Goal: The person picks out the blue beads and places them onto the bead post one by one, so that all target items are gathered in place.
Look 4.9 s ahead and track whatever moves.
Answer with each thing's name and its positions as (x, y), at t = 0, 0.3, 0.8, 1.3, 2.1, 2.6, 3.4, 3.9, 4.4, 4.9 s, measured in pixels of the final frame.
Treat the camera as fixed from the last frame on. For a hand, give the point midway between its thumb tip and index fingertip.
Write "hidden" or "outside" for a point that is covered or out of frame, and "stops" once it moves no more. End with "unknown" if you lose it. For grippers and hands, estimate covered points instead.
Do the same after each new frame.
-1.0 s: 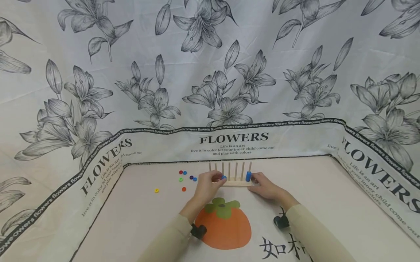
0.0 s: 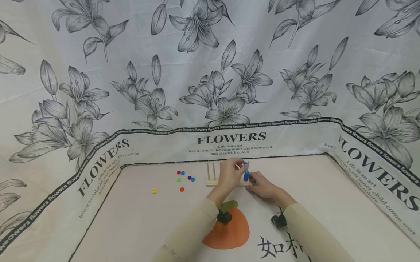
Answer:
blue bead: (245, 164) (247, 162) (248, 162) (248, 163) (247, 173) stops
left hand: (253, 163) (255, 162) (255, 161) (255, 163) (254, 170) (247, 170) (205, 176) (198, 180) (199, 182) (201, 184)

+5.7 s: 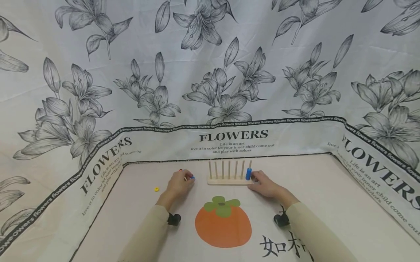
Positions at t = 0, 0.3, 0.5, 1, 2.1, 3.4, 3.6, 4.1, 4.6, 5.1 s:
blue bead: (193, 178) (193, 179) (192, 178) (197, 176) (216, 173) (234, 171) (237, 171) (243, 169) (248, 165) (251, 161)
left hand: (200, 178) (200, 178) (200, 178) (205, 176) (224, 174) (242, 172) (245, 171) (251, 169) (255, 164) (259, 160)

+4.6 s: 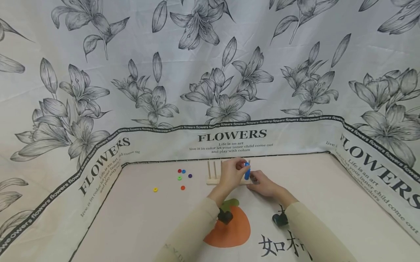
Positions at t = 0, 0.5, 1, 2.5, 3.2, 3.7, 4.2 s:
left hand: (254, 163) (258, 160) (257, 158) (256, 163) (252, 161) (225, 163) (195, 167)

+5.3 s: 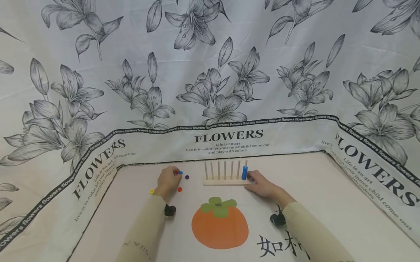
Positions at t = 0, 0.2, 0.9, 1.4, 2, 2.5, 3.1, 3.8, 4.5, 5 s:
blue bead: (180, 172) (181, 173) (181, 174) (178, 169) (178, 166) (193, 168) (208, 169) (229, 168) (245, 161) (247, 161)
left hand: (187, 173) (188, 175) (188, 175) (186, 169) (187, 166) (200, 167) (216, 169) (237, 167) (252, 160) (253, 160)

